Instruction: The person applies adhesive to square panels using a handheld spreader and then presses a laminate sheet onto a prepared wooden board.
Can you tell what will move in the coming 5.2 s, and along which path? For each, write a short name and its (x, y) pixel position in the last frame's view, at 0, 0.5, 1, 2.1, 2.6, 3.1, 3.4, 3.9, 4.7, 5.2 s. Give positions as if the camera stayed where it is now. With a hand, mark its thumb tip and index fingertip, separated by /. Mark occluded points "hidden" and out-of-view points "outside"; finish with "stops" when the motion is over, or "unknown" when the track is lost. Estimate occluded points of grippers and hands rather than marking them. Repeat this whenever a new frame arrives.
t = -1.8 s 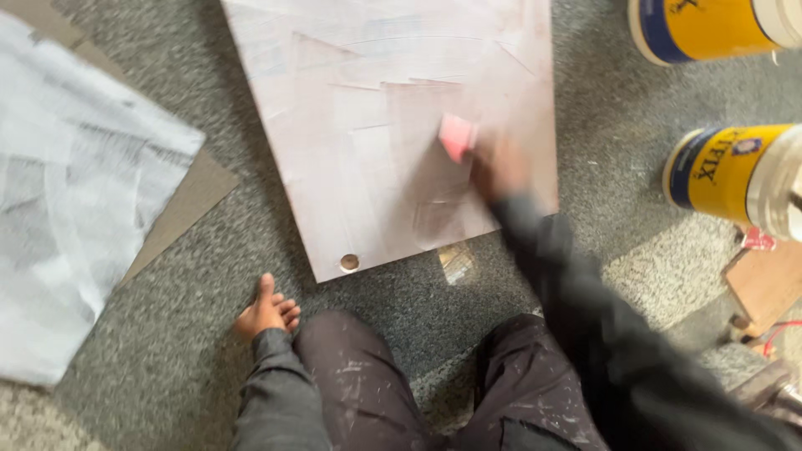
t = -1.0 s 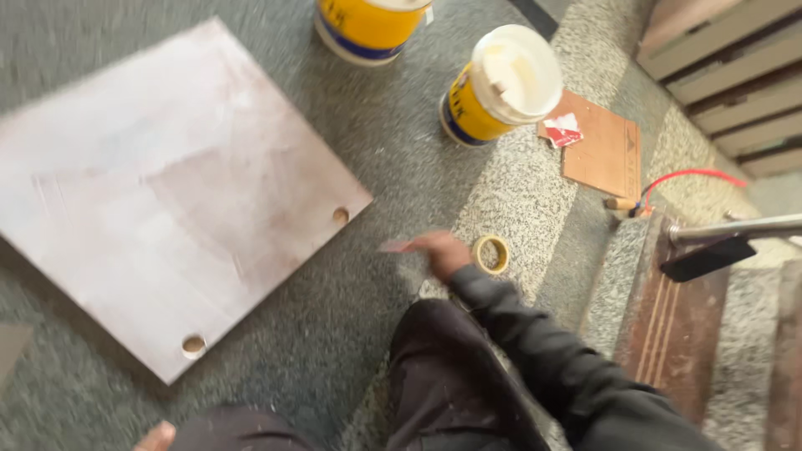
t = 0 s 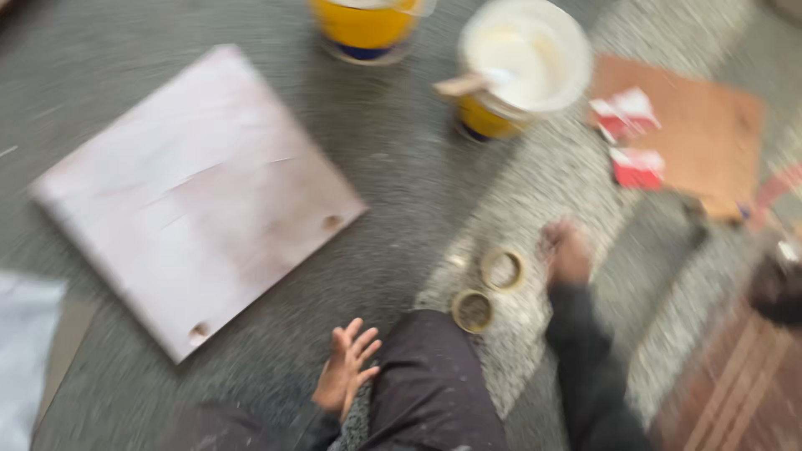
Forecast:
glue-coated laminate sheet with off-white face: (25, 357) (25, 357) outside outside outside outside hidden outside (257, 100) (225, 169)
left hand: (334, 334)/(357, 325) outside/(146, 444) outside outside unknown
right hand: (564, 219)/(555, 231) (176, 370)/(157, 332) (108, 285)/(90, 253) outside outside (328, 446)/(323, 423) outside outside (430, 48)/(439, 42) (345, 88)/(348, 77)

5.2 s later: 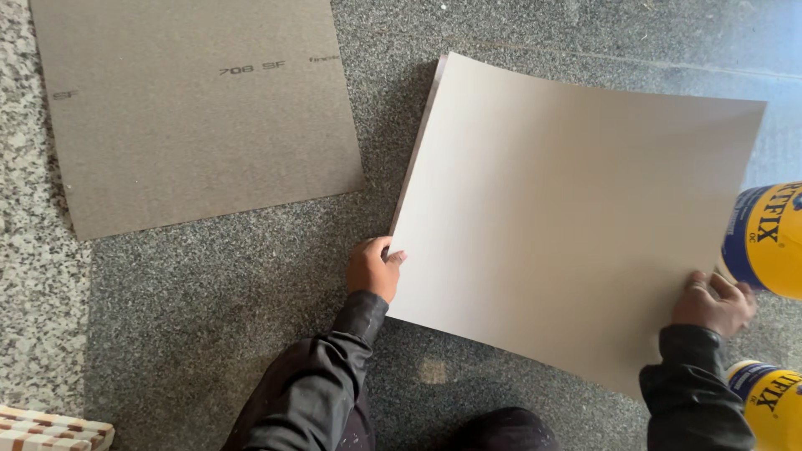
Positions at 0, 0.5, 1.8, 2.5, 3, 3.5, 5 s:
glue-coated laminate sheet with off-white face: (576, 225) (526, 217) (500, 224) (521, 202) stops
left hand: (406, 254)/(391, 241) (385, 262)/(371, 250) (362, 297)/(346, 290) (411, 130)/(382, 101) (404, 128)/(381, 101) (399, 125)/(375, 100) (467, 123)/(447, 81)
right hand: (700, 276)/(710, 272) (645, 266)/(688, 267) (371, 331)/(403, 289) (523, 209)/(558, 184) (457, 184)/(494, 144) (379, 133)/(425, 96) (556, 219)/(601, 224)

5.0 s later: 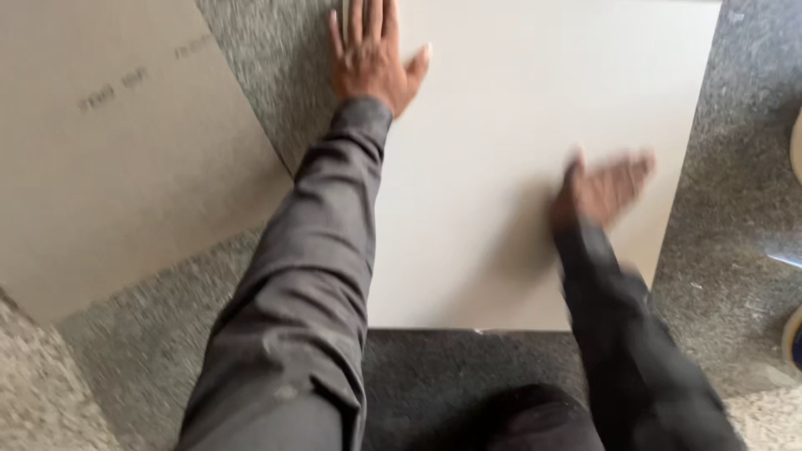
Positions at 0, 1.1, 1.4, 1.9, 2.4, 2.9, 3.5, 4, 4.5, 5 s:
square wooden board: (520, 157) (497, 152) (499, 181) (705, 370) (527, 170) (501, 172) (507, 175) stops
glue-coated laminate sheet with off-white face: (520, 157) (499, 154) (499, 182) (765, 395) hidden hidden hidden hidden hidden hidden
grey-brown laminate sheet with printed code: (113, 138) (113, 138) (113, 138) (113, 138) (113, 138) (113, 138) (113, 138) (113, 138) (28, 131) (528, 303)
left hand: (425, 48)/outside (356, 258)/(337, 263) (330, 274)/(320, 277) (276, 262)/(178, 175) (330, 77)/(308, 137) (368, 225)/(339, 210) (317, 317)/(285, 292) (225, 239)/(139, 219) (207, 268)/(156, 241) (292, 252)/(249, 216)
right hand: (566, 152)/(629, 143) (602, 262)/(612, 267) (613, 295)/(609, 296) outside (727, 108)/(708, 163) (603, 210)/(630, 222) (455, 328)/(438, 307) (378, 216)/(377, 194) (309, 173)/(318, 161) outside

